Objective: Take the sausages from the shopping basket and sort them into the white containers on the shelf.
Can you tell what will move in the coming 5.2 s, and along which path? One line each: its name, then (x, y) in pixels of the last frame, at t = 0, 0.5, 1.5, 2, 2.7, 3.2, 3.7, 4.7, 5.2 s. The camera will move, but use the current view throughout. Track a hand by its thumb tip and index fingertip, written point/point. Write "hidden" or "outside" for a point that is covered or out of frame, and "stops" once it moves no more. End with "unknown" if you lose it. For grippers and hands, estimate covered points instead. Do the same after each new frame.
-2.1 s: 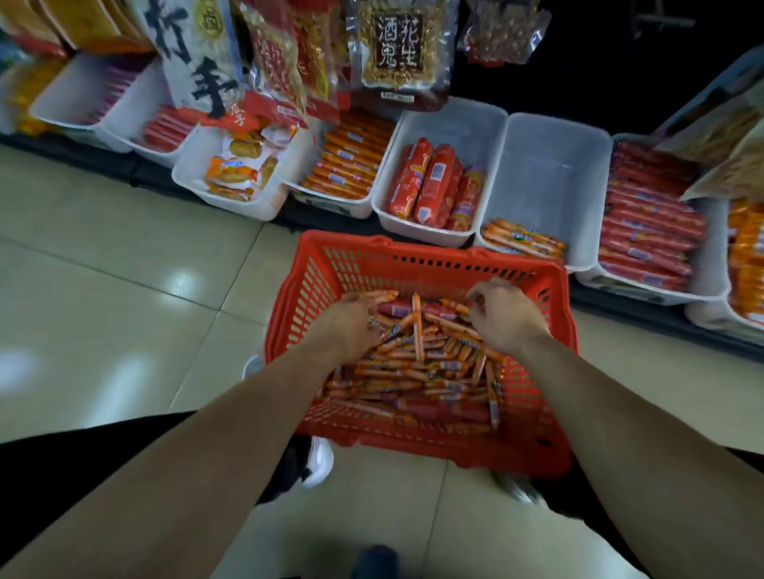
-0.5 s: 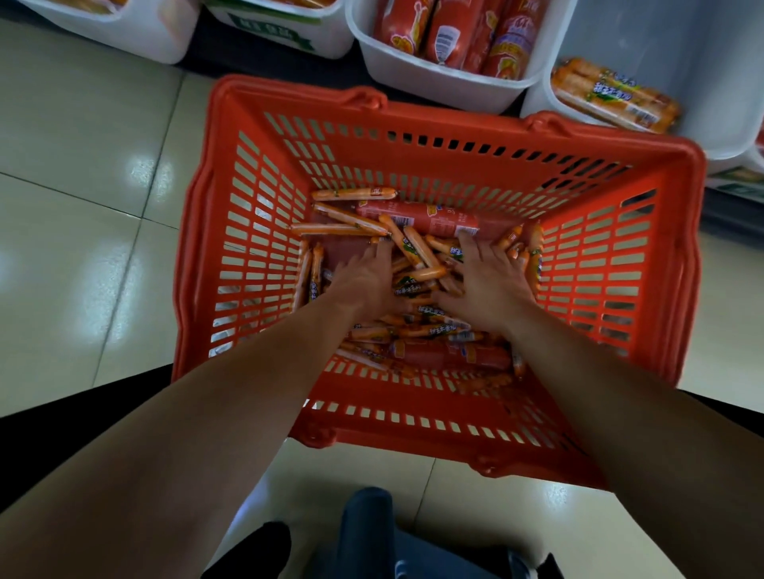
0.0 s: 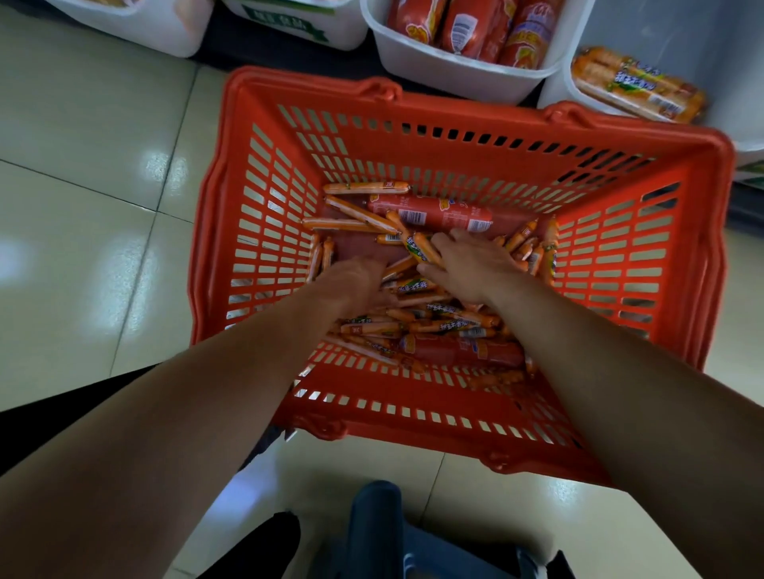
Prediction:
bunch of thin orange sausages: hidden (400, 277) (405, 276) (385, 271) outside outside outside outside outside
bunch of thin orange sausages: hidden (442, 264) (470, 296) (491, 279) outside outside outside stops
left hand: (398, 299)/(394, 260) (384, 312)/(374, 259) (395, 305)/(394, 272) (387, 304)/(384, 257) (530, 94)/(498, 10) outside outside (665, 69)/(693, 37) (664, 106)/(699, 9)
right hand: (418, 265)/(435, 250) (455, 303)/(466, 244) (464, 349)/(474, 295) (469, 308)/(489, 278) outside (634, 58)/outside outside outside outside

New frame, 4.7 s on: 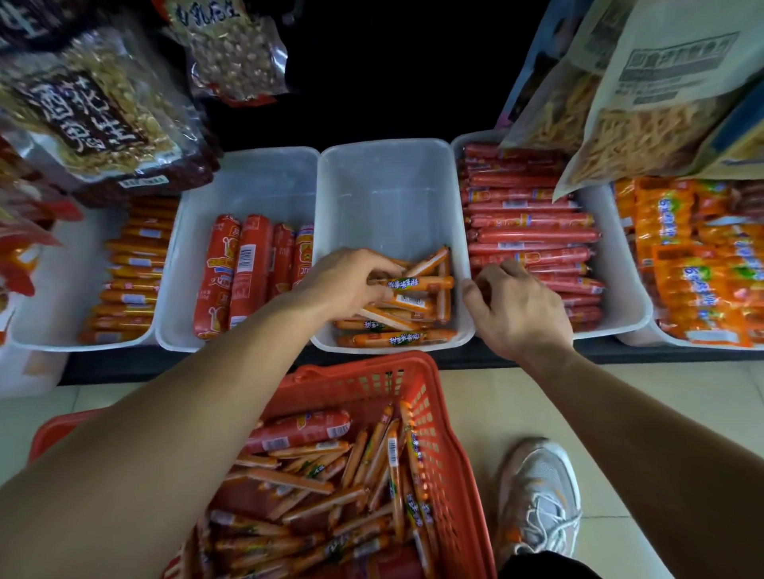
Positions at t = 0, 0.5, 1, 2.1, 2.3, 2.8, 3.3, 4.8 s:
bunch of thin orange sausages: (400, 290) (406, 285) (412, 261) (398, 292) (390, 279) stops
bunch of thin orange sausages: (400, 315) (400, 315) (400, 315) (400, 315) (400, 315) (400, 315) (395, 312) (382, 310)
thin orange sausage: (444, 290) (444, 290) (444, 290) (444, 279) (445, 281) (428, 273) (401, 239) (401, 239)
left hand: (393, 298)/(403, 272) (407, 318)/(401, 253) (416, 288)/(409, 235) (439, 255)/(432, 249) (453, 256)/(439, 225) (419, 237)/(412, 224) (385, 321)/(393, 303) (216, 569)/(215, 532)
right hand: (467, 277)/(482, 288) (468, 278)/(484, 293) (466, 277)/(484, 296) (466, 279)/(485, 300) (466, 277)/(486, 300) (464, 281)/(485, 302) (466, 279)/(486, 302) (292, 537)/(307, 475)

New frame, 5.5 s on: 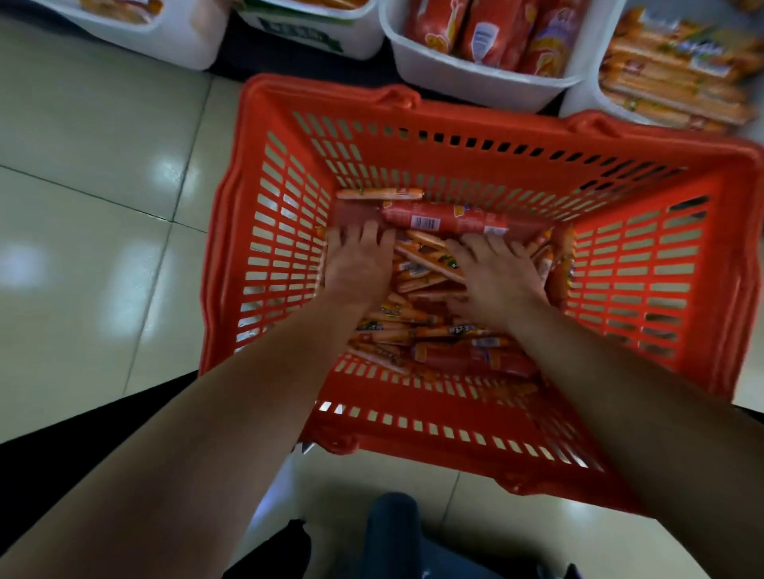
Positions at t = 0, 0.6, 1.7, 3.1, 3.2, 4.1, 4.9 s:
left hand: (383, 274)/(387, 232) (364, 272)/(366, 245) (396, 312)/(393, 279) (399, 320)/(414, 262) (399, 308)/(405, 268) (396, 304)/(385, 272) (402, 323)/(400, 281)
right hand: (442, 299)/(451, 237) (432, 292)/(439, 263) (509, 316)/(492, 238) (492, 338)/(472, 247) (493, 340)/(471, 246) (481, 319)/(487, 270) (484, 323)/(492, 296)

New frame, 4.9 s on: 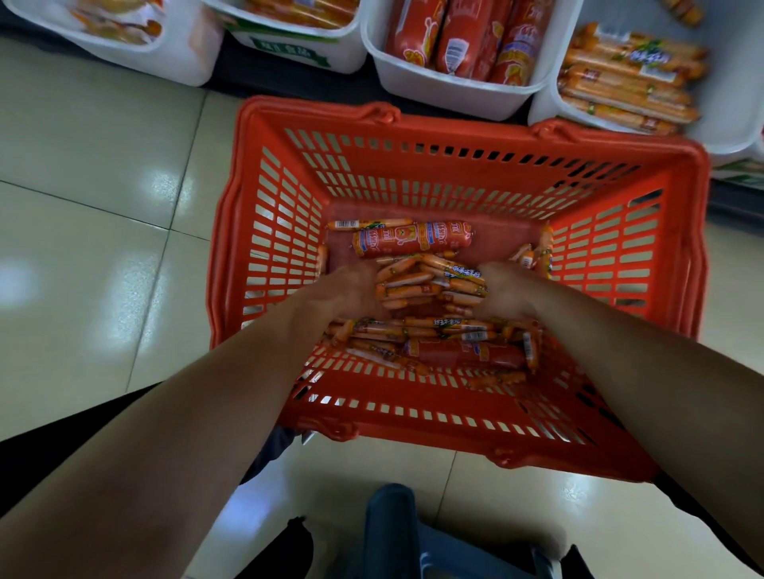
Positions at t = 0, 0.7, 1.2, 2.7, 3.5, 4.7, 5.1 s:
bunch of thin orange sausages: (400, 283) (396, 245) (442, 84) outside outside (676, 33) (693, 13)
bunch of thin orange sausages: (457, 282) (500, 241) outside outside outside outside outside
left hand: (392, 316)/(389, 278) (388, 288)/(387, 254) (421, 164)/(412, 112) (530, 34)/outside (556, 26)/outside (626, 104)/outside (660, 52)/outside
right hand: (470, 314)/(476, 289) (497, 287)/(513, 253) outside (657, 84)/(662, 29) (663, 62)/(662, 30) outside outside

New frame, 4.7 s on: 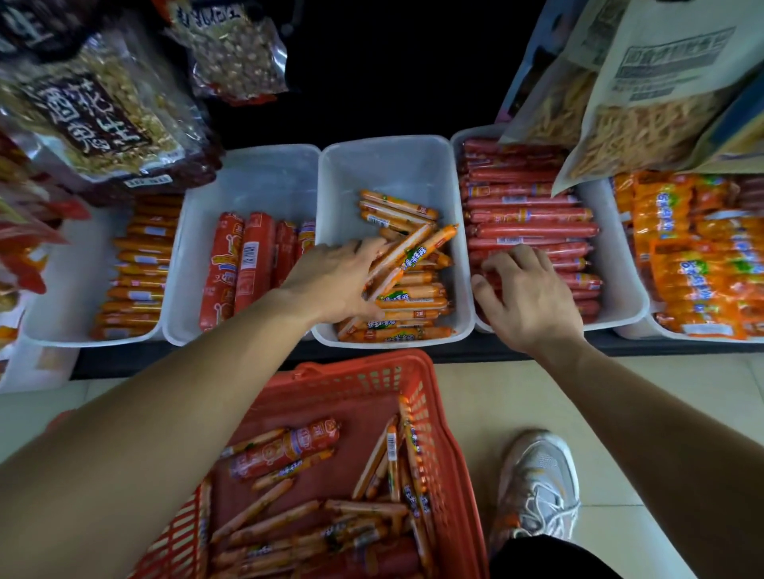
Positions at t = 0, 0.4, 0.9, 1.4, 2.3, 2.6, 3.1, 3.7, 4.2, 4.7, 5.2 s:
bunch of thin orange sausages: (396, 263) (402, 247) (408, 241) (390, 237) (389, 234) (388, 227) (405, 227) (414, 239) (396, 228) (392, 212) (392, 212)
left hand: (386, 314)/(381, 236) (393, 275)/(394, 223) (425, 272)/(418, 241) (407, 272)/(390, 235) (428, 272)/(422, 226) (421, 258)/(407, 224) (394, 223)/(395, 203) (423, 235)/(412, 207) (426, 295)/(422, 230) (302, 355)/(285, 288) (238, 572)/(229, 498)
right hand: (477, 275)/(489, 271) (479, 275)/(491, 274) (479, 276)/(493, 273) (479, 277)/(492, 276) (479, 279)/(495, 288) (479, 278)/(495, 288) (479, 280)/(496, 291) (480, 280)/(496, 293) (477, 278)/(494, 290) (410, 282)/(442, 264) (308, 519)/(324, 461)

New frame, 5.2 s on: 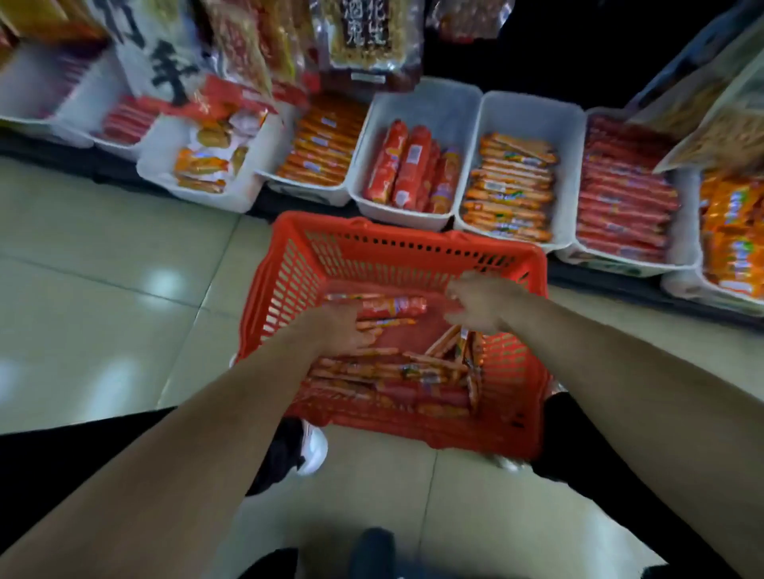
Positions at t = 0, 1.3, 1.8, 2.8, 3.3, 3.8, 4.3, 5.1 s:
thick red sausage: (392, 307) (447, 320) (448, 315) (444, 177) (439, 164) (436, 176) stops
thick red sausage: (420, 392) (426, 392) (411, 381) (344, 177) (380, 134) (404, 151) stops
left hand: (384, 338)/(364, 309) (400, 395)/(397, 380) (417, 392)/(401, 377) (343, 197)/(324, 187) (382, 155)/(358, 142) (378, 202)/(366, 183) (356, 349)/(331, 320) (358, 352)/(346, 315)
right hand: (442, 315)/(450, 293) (466, 338)/(471, 318) (449, 330)/(467, 322) (442, 186)/(463, 173) (432, 202)/(437, 195) (441, 228)/(448, 205) (438, 348)/(462, 318) (404, 357)/(410, 317)

